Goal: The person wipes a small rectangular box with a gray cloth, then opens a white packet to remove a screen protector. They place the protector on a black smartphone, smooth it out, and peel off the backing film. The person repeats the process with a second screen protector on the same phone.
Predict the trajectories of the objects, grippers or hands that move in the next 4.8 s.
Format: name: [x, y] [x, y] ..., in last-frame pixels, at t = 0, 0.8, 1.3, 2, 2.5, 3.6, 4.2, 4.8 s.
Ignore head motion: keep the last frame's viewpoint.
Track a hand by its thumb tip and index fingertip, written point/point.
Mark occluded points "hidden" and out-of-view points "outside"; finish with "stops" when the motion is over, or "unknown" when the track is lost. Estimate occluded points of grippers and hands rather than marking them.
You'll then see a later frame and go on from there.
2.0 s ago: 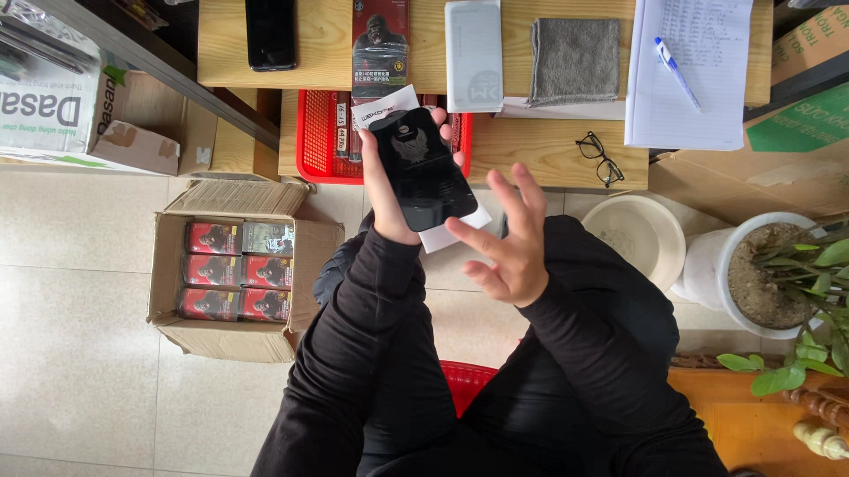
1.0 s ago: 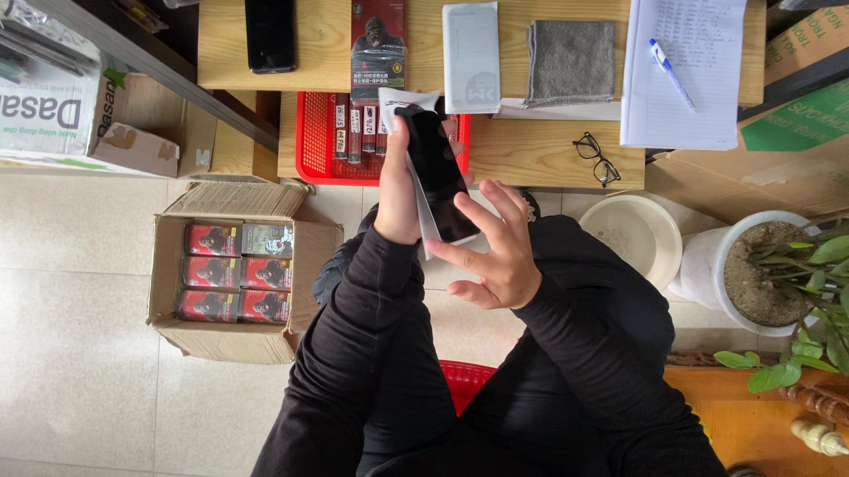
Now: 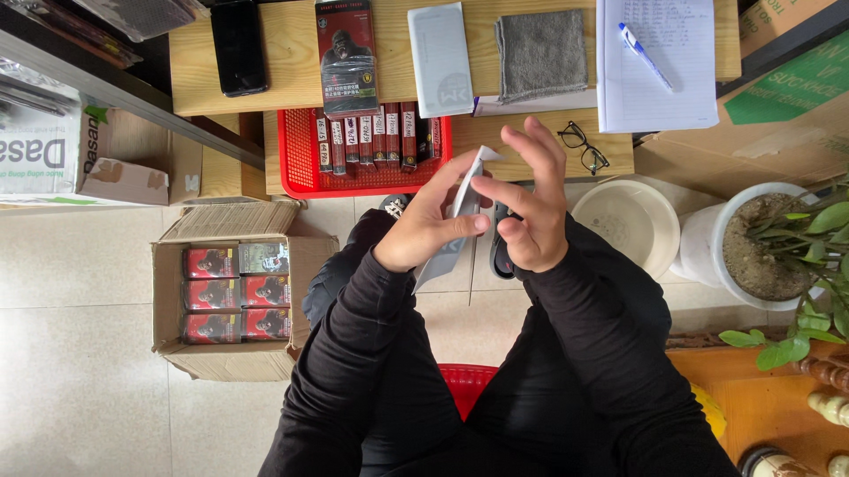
black glass screen protector: [475, 219] [448, 214] [476, 227] [493, 198] [514, 199] [510, 191] [512, 186] [540, 181]
white paper sleeve: [454, 223] [425, 203] [461, 217] [446, 192] [429, 196] [431, 194] [427, 183] [421, 177]
left hand: [489, 226]/[484, 155] [444, 175]/[446, 136] [495, 248]/[497, 169] [469, 195]/[454, 139] [452, 175]/[465, 151] [439, 174]/[449, 148] [431, 164]/[436, 143] [426, 166]/[431, 145]
right hand: [504, 234]/[473, 183] [465, 282]/[428, 235] [505, 231]/[480, 172] [520, 165]/[502, 128] [573, 161]/[496, 128] [562, 163]/[515, 114] [560, 152]/[512, 116] [600, 146]/[530, 118]

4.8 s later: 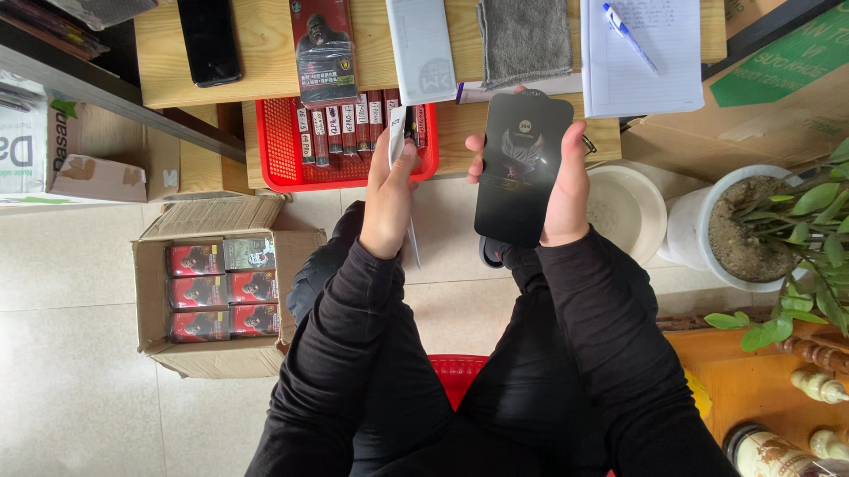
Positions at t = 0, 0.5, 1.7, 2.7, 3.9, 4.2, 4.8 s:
black glass screen protector: [523, 167] [517, 172] [505, 164] [543, 132] [521, 157] [536, 160] hidden
white paper sleeve: [402, 166] [423, 190] [439, 197] [439, 178] [464, 248] [475, 269] [463, 234]
left hand: [407, 154]/[413, 132] [411, 152]/[433, 144] [435, 170]/[438, 154] [454, 178]/[456, 172] [488, 213]/[495, 210] [503, 226]/[510, 221] [471, 184]/[470, 178]
right hand: [583, 129]/[512, 101] [578, 132]/[504, 102] [538, 153]/[527, 88] [617, 107]/[596, 90] [607, 99]/[562, 99] [631, 90]/[560, 92] [509, 127]/[456, 151]

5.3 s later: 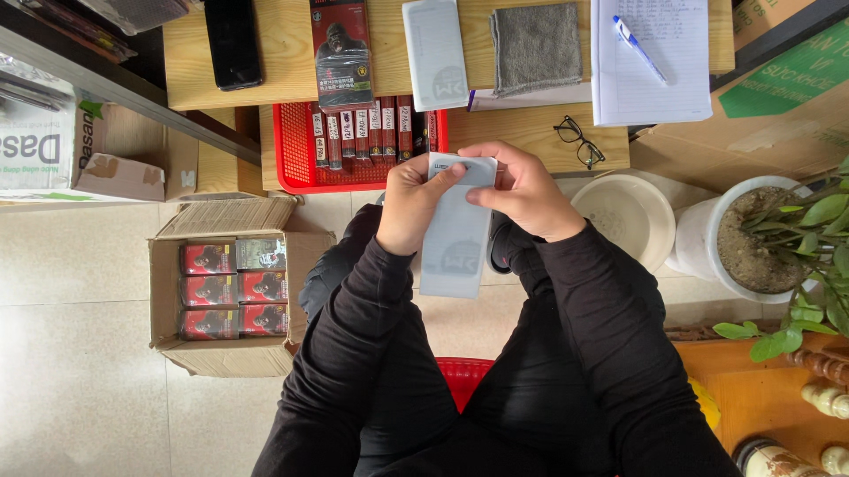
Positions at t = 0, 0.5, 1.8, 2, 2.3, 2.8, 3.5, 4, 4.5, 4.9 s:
white paper sleeve: [456, 225] [464, 212] [492, 195] [487, 197] [475, 204] [420, 151] [348, 1] [346, 17] [340, 31] [340, 31]
left hand: [467, 173]/[466, 171] [485, 197]/[478, 184] [485, 186]/[462, 200] [490, 193]/[464, 198] [488, 201]/[459, 197] [474, 187]/[416, 140] [379, 59]/[338, 46] [371, 78]/[336, 58] [438, 98]/[410, 119] [436, 99]/[414, 112]
right hand: [469, 204]/[468, 160] [481, 176]/[485, 157] [514, 141]/[508, 176] [521, 133]/[526, 169] [537, 125]/[523, 149] [446, 203]/[453, 226] [455, 157]/[451, 144] [455, 159]/[451, 145] [460, 155]/[458, 142] [453, 155]/[458, 147]

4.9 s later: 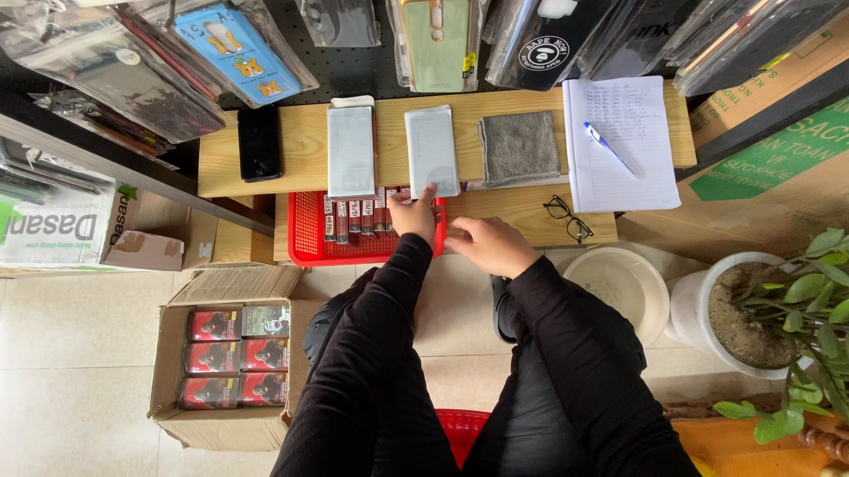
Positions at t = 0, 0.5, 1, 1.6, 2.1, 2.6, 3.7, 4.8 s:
white paper sleeve: [431, 152] [455, 179] [420, 222] [432, 231] [422, 228] [482, 286] [486, 296] [464, 266]
black glass screen protector: hidden hidden hidden [432, 167] [416, 153] [499, 211] [516, 208] [470, 258]
left hand: [433, 191]/[413, 201] [458, 228]/[449, 227] [373, 195]/[448, 188] [424, 184]/[475, 206] [384, 200]/[453, 205] [449, 234]/[528, 263] [462, 251]/[534, 276] [436, 226]/[501, 234]
right hand: [446, 246]/[451, 236] [454, 211]/[457, 227] [432, 269]/[438, 289] [423, 271]/[425, 274] [446, 266]/[440, 265] [540, 220]/[477, 190] [570, 199]/[514, 165] [508, 205]/[474, 186]

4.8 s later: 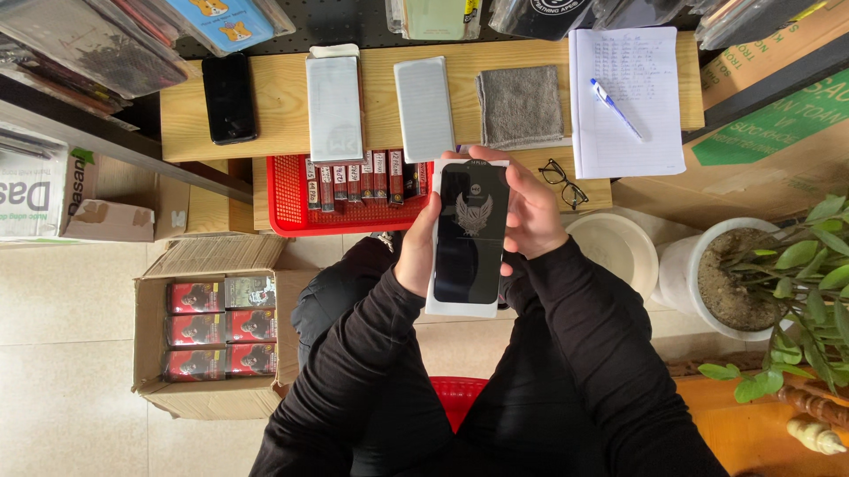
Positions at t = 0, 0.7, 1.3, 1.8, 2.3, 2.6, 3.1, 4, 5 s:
white paper sleeve: [464, 241] [441, 227] [391, 204] [449, 242] [436, 227] [410, 208] [432, 225] [419, 282] [445, 235]
black glass screen protector: [471, 232] [450, 216] [403, 190] [461, 234] [440, 213] [415, 195] [439, 212] [433, 212] [456, 230]
left hand: [434, 197]/[504, 205] [402, 183]/[441, 175] [357, 162]/[425, 153] [434, 199]/[452, 184] [410, 174]/[466, 182] [379, 164]/[438, 159] [406, 176]/[450, 169] [411, 175]/[457, 169] [450, 193]/[471, 173]
right hand: [514, 174]/[476, 153] [467, 243]/[438, 187] [419, 323]/[383, 276] [495, 236]/[461, 172] [498, 176]/[518, 210] [427, 298]/[400, 248] [467, 242]/[437, 193] [429, 283]/[403, 229] [469, 231]/[461, 162]

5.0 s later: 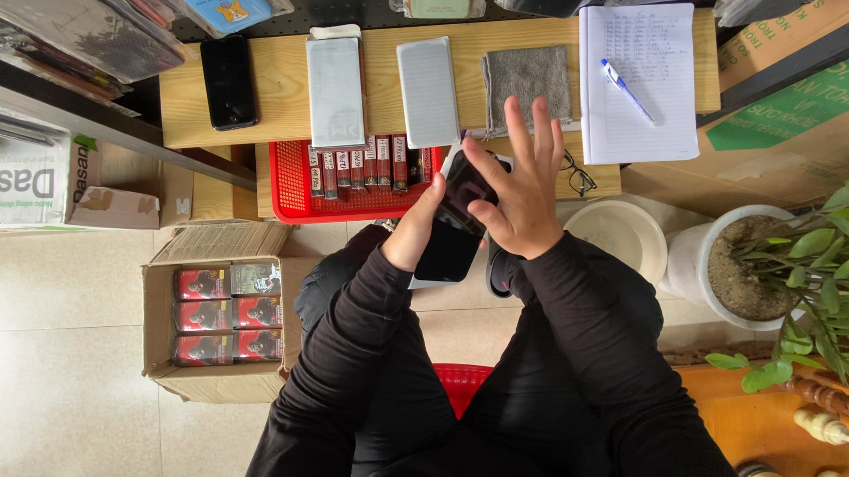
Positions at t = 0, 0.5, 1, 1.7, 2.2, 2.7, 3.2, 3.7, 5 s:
white paper sleeve: [448, 223] [443, 220] [430, 220] [414, 117] [422, 238] [400, 233] [405, 238] [399, 220] [475, 218]
black glass screen protector: [459, 217] [448, 206] [444, 206] [398, 178] [397, 179] [377, 176] [389, 177] [406, 179] [490, 214]
left hand: [453, 180]/[476, 158] [422, 168]/[471, 169] [421, 158]/[466, 156] [355, 148]/[417, 142] [349, 152]/[414, 145] [321, 155]/[388, 138] [338, 158]/[406, 148] [359, 148]/[425, 155] [501, 272]/[486, 161]
right hand: [472, 218]/[464, 147] [482, 208]/[476, 141] [440, 241]/[426, 172] [407, 311]/[376, 258] [420, 308]/[388, 255] [449, 273]/[422, 221] [432, 291]/[408, 235] [434, 301]/[406, 252] [528, 221]/[503, 162]

